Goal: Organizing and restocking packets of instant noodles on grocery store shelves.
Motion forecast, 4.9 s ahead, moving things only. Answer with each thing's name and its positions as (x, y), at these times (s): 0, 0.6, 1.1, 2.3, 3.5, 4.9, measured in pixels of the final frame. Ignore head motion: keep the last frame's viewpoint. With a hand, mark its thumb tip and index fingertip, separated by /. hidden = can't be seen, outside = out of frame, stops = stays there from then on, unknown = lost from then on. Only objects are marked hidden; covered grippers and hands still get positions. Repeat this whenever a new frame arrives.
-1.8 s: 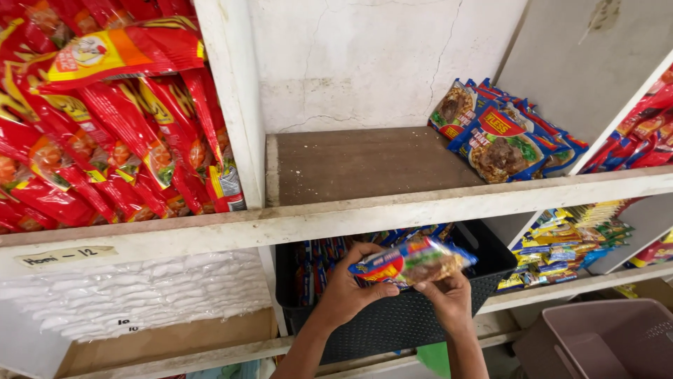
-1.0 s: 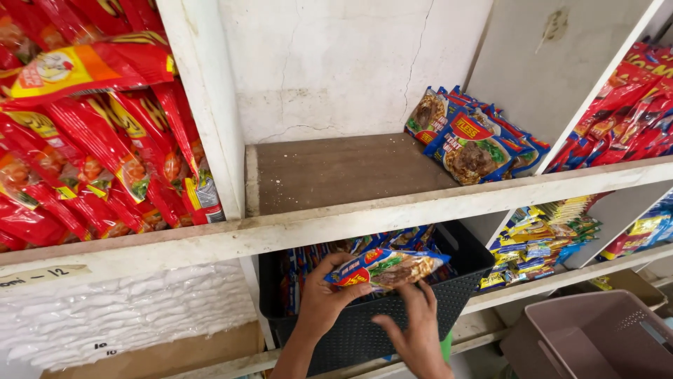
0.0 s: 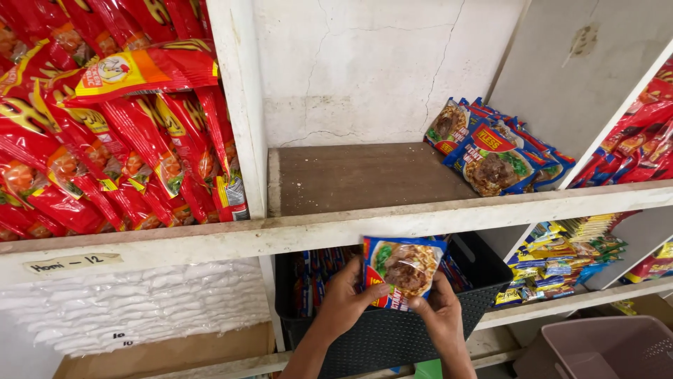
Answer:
blue instant noodle packet: (402, 272) (434, 261) (462, 147) (441, 128) (448, 144) (437, 135)
black plastic basket of noodle packets: (389, 316) (389, 316) (389, 316) (389, 316) (389, 316) (372, 295)
left hand: (388, 287)/(382, 260) (405, 283)/(382, 244) (432, 136)/(430, 137) (428, 105)/(427, 107) (447, 127)/(445, 123) (314, 298)/(315, 287)
right hand: (409, 296)/(417, 268) (462, 281)/(470, 258) (482, 174)/(491, 164) (451, 145)/(448, 132) (476, 159)/(480, 126) (523, 350)/(527, 345)

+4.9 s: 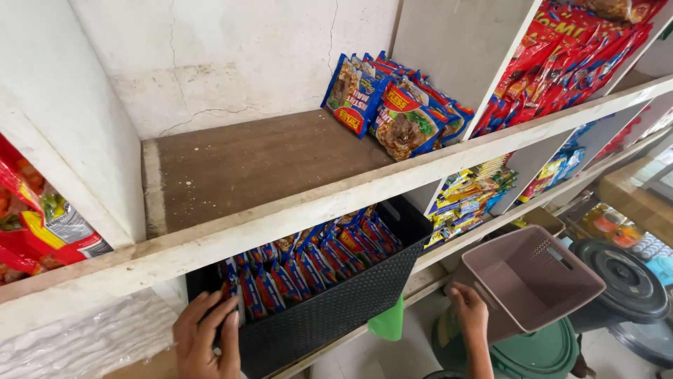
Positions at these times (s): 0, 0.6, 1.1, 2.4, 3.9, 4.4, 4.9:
black plastic basket of noodle packets: (310, 284) (311, 285) (321, 297) (376, 362) outside outside outside
left hand: (243, 312)/(241, 300) (208, 326)/(182, 310) outside/(175, 350) unknown
right hand: (456, 285)/(458, 279) (413, 220)/(419, 213) (444, 272)/(444, 271) outside/(524, 369) unknown

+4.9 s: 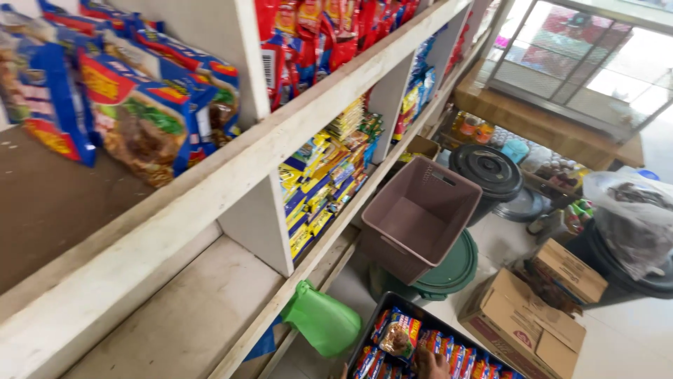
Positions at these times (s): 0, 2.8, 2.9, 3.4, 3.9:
blue instant noodle packet: (399, 334) (218, 356) (182, 375) (80, 378) outside
left hand: outside/(435, 369) outside/(176, 363) outside/(140, 375) outside outside
right hand: (420, 358)/(425, 346) (235, 364)/(239, 345) (206, 373)/(210, 352) outside/(84, 362) outside/(84, 378)

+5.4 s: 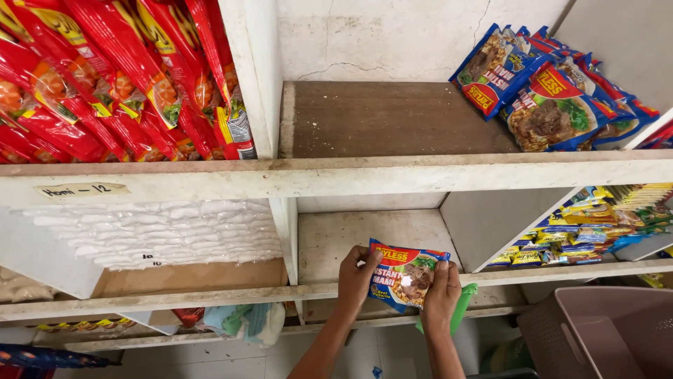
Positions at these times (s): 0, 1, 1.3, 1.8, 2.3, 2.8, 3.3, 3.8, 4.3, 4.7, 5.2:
blue instant noodle packet: (406, 277) (505, 235) (566, 96) (529, 108) (532, 111) (535, 113) (537, 115) (542, 113) (537, 110) (535, 103) (533, 110)
left hand: (377, 253)/(376, 259) (476, 203)/(465, 212) (525, 42)/(512, 52) (506, 70)/(496, 71) (510, 122)/(520, 66) (492, 151)/(480, 128) (494, 146)/(484, 124) (511, 140)/(498, 124) (512, 132)/(499, 96) (506, 137)/(499, 92) (502, 121)/(503, 104)
right hand: (445, 262)/(432, 272) (578, 232)/(557, 232) (632, 114)/(630, 118) (561, 124)/(572, 134) (564, 126)/(569, 134) (515, 161)/(524, 152) (514, 158)/(525, 150) (525, 160)/(526, 151) (524, 157)/(531, 149) (545, 122)/(550, 92) (540, 139)/(540, 100)

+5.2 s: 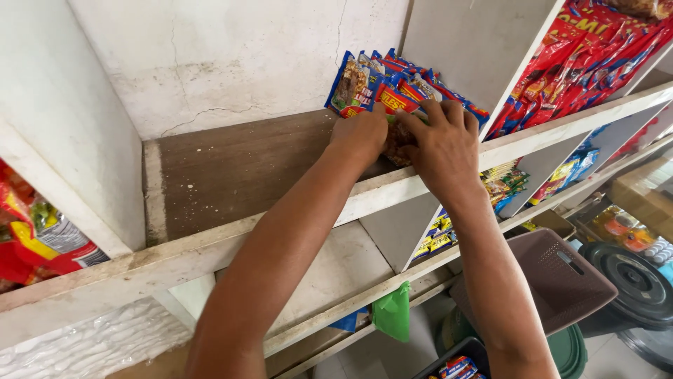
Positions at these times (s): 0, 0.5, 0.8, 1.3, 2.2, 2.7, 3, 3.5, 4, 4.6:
blue instant noodle packet: (400, 121) (410, 125) (403, 128) (401, 132) (408, 133) (410, 137) (412, 139) (447, 157) stops
left hand: (379, 134)/(376, 119) (379, 92)/(363, 88) (363, 109)/(362, 107) (358, 110)/(357, 108) (375, 147)/(367, 121) (373, 146)/(368, 115) (372, 142)/(365, 116) (463, 102)/(457, 78) outside outside
right hand: (412, 148)/(400, 114) (441, 136)/(466, 104) (434, 145)/(490, 119) (433, 152)/(493, 134) (386, 76)/(387, 62) (424, 68)/(416, 41) (473, 179)/(490, 150) (409, 357)/(402, 349) outside outside

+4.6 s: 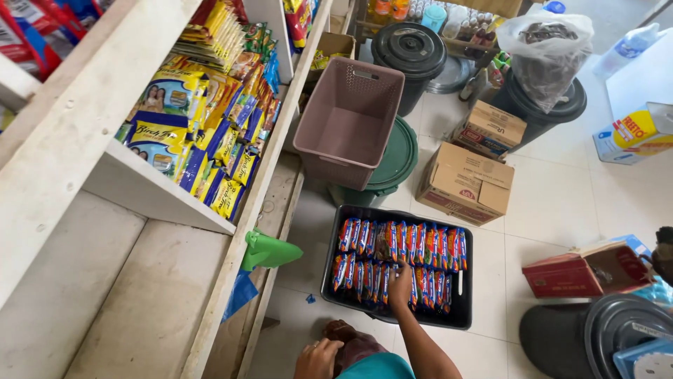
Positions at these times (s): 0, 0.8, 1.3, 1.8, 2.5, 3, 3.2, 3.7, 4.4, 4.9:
blue instant noodle packet: (385, 241) (385, 241) (389, 246) (388, 246) (394, 259) (395, 250) (384, 248) (331, 267) (219, 297) outside
left hand: (332, 351)/(340, 344) (338, 340)/(337, 328) (341, 329)/(341, 321) (369, 269)/(374, 257) (391, 255)/(385, 247) (376, 231)/(377, 231) (358, 229)/(364, 238) (288, 256)/(300, 261) outside/(62, 362) outside
right hand: (390, 268)/(398, 259) (391, 268)/(396, 263) (386, 264)/(399, 259) (381, 257)/(393, 261) (413, 263)/(407, 268) (424, 241)/(416, 248) (420, 235)/(409, 244) (361, 241)/(352, 251) (278, 236)/(286, 256) outside

